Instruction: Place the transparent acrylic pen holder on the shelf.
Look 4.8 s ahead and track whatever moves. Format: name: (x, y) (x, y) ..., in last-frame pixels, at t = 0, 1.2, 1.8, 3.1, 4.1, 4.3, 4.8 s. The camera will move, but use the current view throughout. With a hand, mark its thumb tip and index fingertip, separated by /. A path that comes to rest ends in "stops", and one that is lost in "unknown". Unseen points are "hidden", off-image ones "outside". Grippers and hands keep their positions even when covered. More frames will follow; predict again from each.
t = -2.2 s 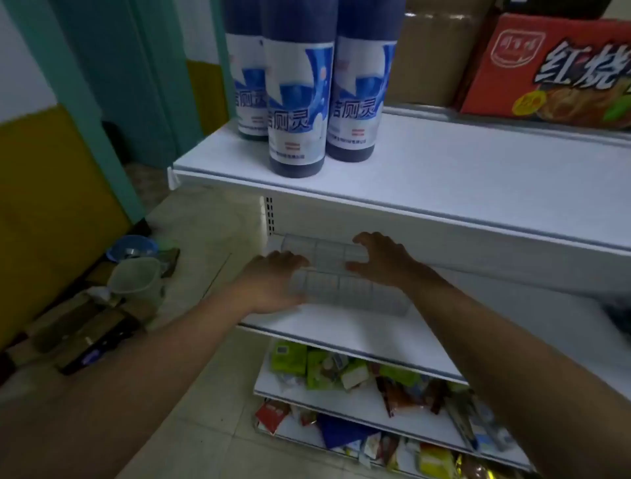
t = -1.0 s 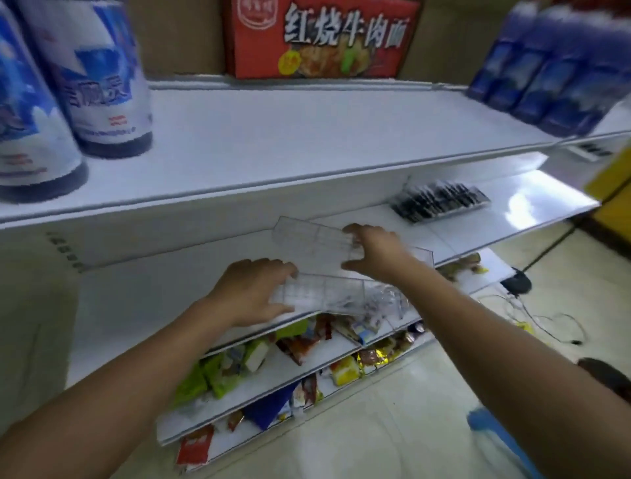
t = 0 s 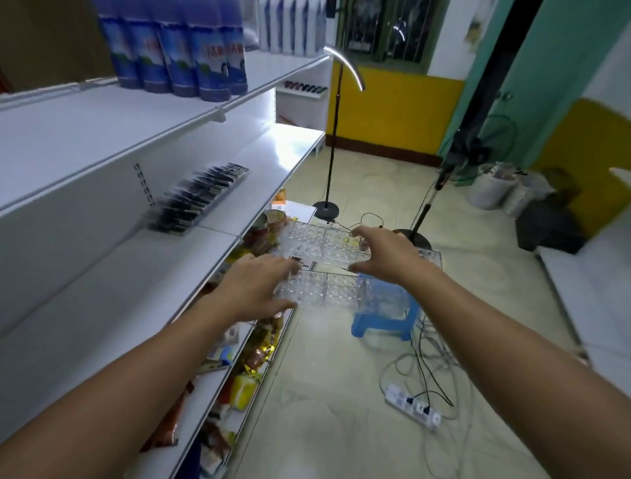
transparent acrylic pen holder: (340, 290) (350, 225) (366, 204) (356, 162) (342, 147) (333, 147) (316, 145)
transparent acrylic pen holder: (355, 249) (362, 199) (376, 180) (362, 143) (345, 128) (333, 125) (308, 124)
left hand: (301, 301)/(300, 267) (322, 222)/(322, 201) (341, 197)/(342, 180) (335, 154)/(335, 141) (327, 143)/(322, 132) (318, 145)/(312, 135) (307, 149)/(299, 139)
right hand: (347, 267)/(351, 232) (352, 205)/(357, 182) (368, 186)/(371, 166) (355, 146)/(358, 132) (341, 128)/(340, 117) (331, 126)/(329, 114) (309, 126)/(303, 114)

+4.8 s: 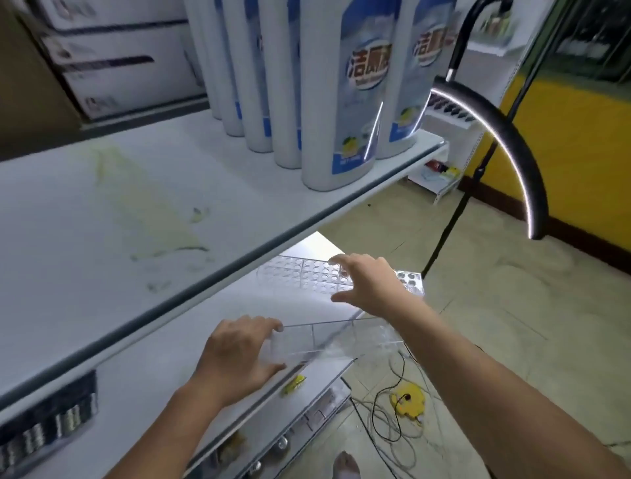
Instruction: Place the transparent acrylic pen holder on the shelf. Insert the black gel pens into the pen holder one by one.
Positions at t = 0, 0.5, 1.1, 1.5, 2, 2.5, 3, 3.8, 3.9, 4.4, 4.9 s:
transparent acrylic pen holder: (333, 339) (298, 322) (269, 307) stops
transparent acrylic pen holder: (337, 279) (271, 276) (235, 285) (233, 285) (241, 279) stops
pile of black gel pens: (39, 420) (39, 420) (39, 420) (39, 420) (39, 420) (39, 420) outside (15, 426) (16, 424) outside outside
left hand: (284, 376)/(279, 335) (266, 357)/(247, 328) (252, 340)/(227, 319) (259, 341)/(225, 319) (158, 378)/(124, 354) outside outside outside outside outside outside
right hand: (329, 296)/(330, 256) (272, 290)/(255, 261) (239, 300)/(218, 280) (239, 300)/(216, 278) (186, 319)/(182, 290) (37, 454)/(20, 412) (32, 442)/(78, 370) outside/(11, 439) outside outside outside

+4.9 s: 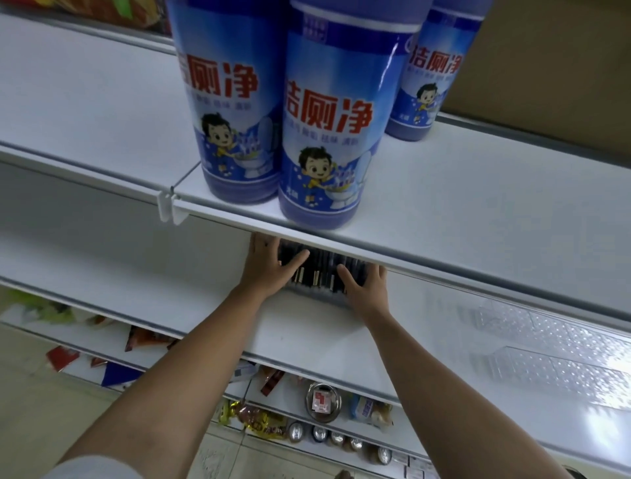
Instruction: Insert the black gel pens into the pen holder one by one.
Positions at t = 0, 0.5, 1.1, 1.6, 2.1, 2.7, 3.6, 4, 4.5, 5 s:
pile of black gel pens: (317, 269) (328, 271) (365, 281) (359, 283) (357, 282) (356, 283) (355, 286) stops
left hand: (304, 252)/(285, 236) (317, 268)/(301, 245) (364, 275)/(341, 253) (354, 267)/(334, 246) (338, 253)/(321, 268) (346, 260)/(337, 252) (354, 306)/(344, 252) (350, 320)/(345, 258) (352, 310)/(345, 261) (363, 307)/(351, 263)
right hand: (344, 265)/(356, 268) (352, 269)/(360, 277) (383, 276)/(390, 282) (379, 276)/(390, 269) (389, 276)/(390, 277) (388, 276)/(383, 279) (360, 310)/(377, 277) (356, 327)/(375, 278) (361, 316)/(376, 287) (363, 309)/(378, 282)

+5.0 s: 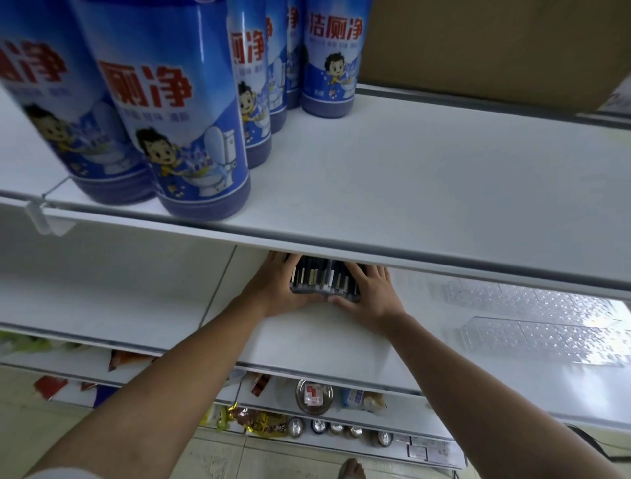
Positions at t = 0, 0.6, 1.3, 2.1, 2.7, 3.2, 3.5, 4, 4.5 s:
left hand: (327, 297)/(314, 253) (310, 263)/(292, 246) (304, 301)/(280, 241) (306, 301)/(281, 243) (304, 302)/(282, 242) (302, 306)/(279, 238) (309, 310)/(274, 242) (308, 310)/(272, 241) (309, 292)/(291, 233)
right hand: (329, 298)/(344, 269) (364, 271)/(371, 279) (340, 309)/(372, 261) (341, 307)/(366, 265) (336, 311)/(359, 262) (336, 314)/(360, 261) (333, 316)/(362, 253) (329, 315)/(371, 250) (348, 311)/(377, 245)

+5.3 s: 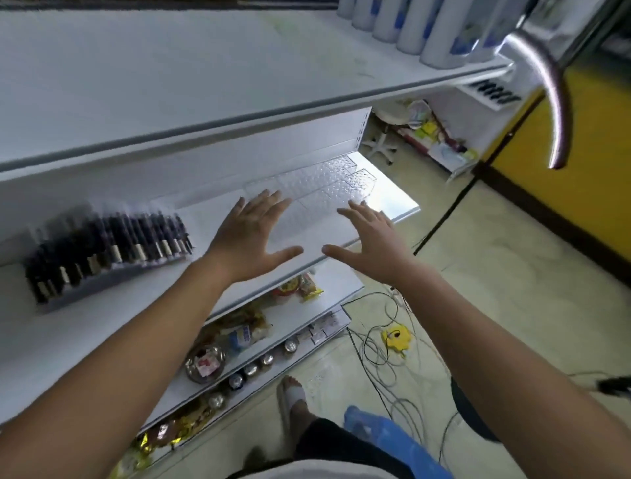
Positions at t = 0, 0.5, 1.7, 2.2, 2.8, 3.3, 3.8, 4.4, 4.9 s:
left hand: (301, 246)/(287, 197) (311, 232)/(295, 189) (293, 211)/(259, 174) (288, 214)/(266, 169) (342, 255)/(301, 214) (294, 219)/(265, 184) (308, 235)/(274, 199) (212, 218)/(185, 217) (201, 229)/(174, 231)
right hand: (324, 246)/(338, 206) (332, 221)/(342, 188) (308, 199)/(301, 166) (302, 220)/(286, 176) (356, 244)/(349, 196) (315, 212)/(307, 168) (322, 237)/(312, 192) (258, 226)/(244, 184) (232, 223)/(217, 188)

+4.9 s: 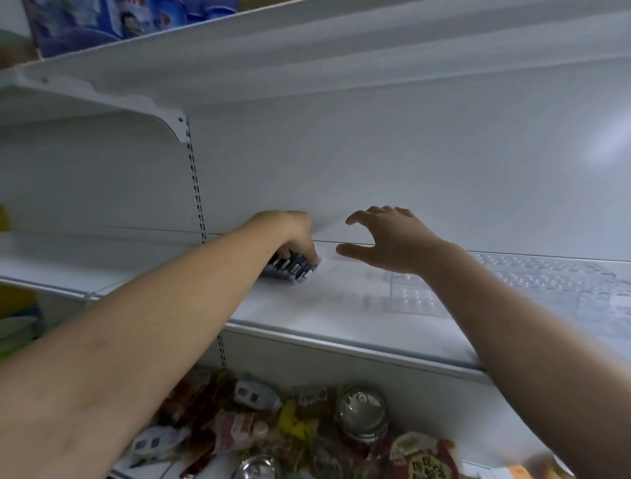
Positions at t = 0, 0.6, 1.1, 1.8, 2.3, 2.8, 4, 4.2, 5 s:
bunch of black gel pens: (298, 265) (306, 268) (326, 261) (383, 184) (390, 203) (389, 207) (373, 198) stops
black gel pen: hidden hidden hidden hidden hidden hidden (410, 215) (403, 231) (400, 236)
left hand: (321, 262)/(298, 251) (331, 274)/(309, 264) (331, 274)/(316, 273) (400, 185)/(394, 191) (402, 213)/(407, 219) (403, 218)/(403, 220) (388, 201)/(379, 213) (388, 202)/(382, 211) (397, 214)/(391, 221)
right hand: (338, 246)/(349, 221) (357, 233)/(366, 219) (360, 234)/(366, 223) (415, 191)/(419, 203) (413, 199)/(409, 207) (412, 203)/(408, 210) (417, 201)/(416, 209) (407, 217)/(408, 222) (412, 194)/(411, 206)

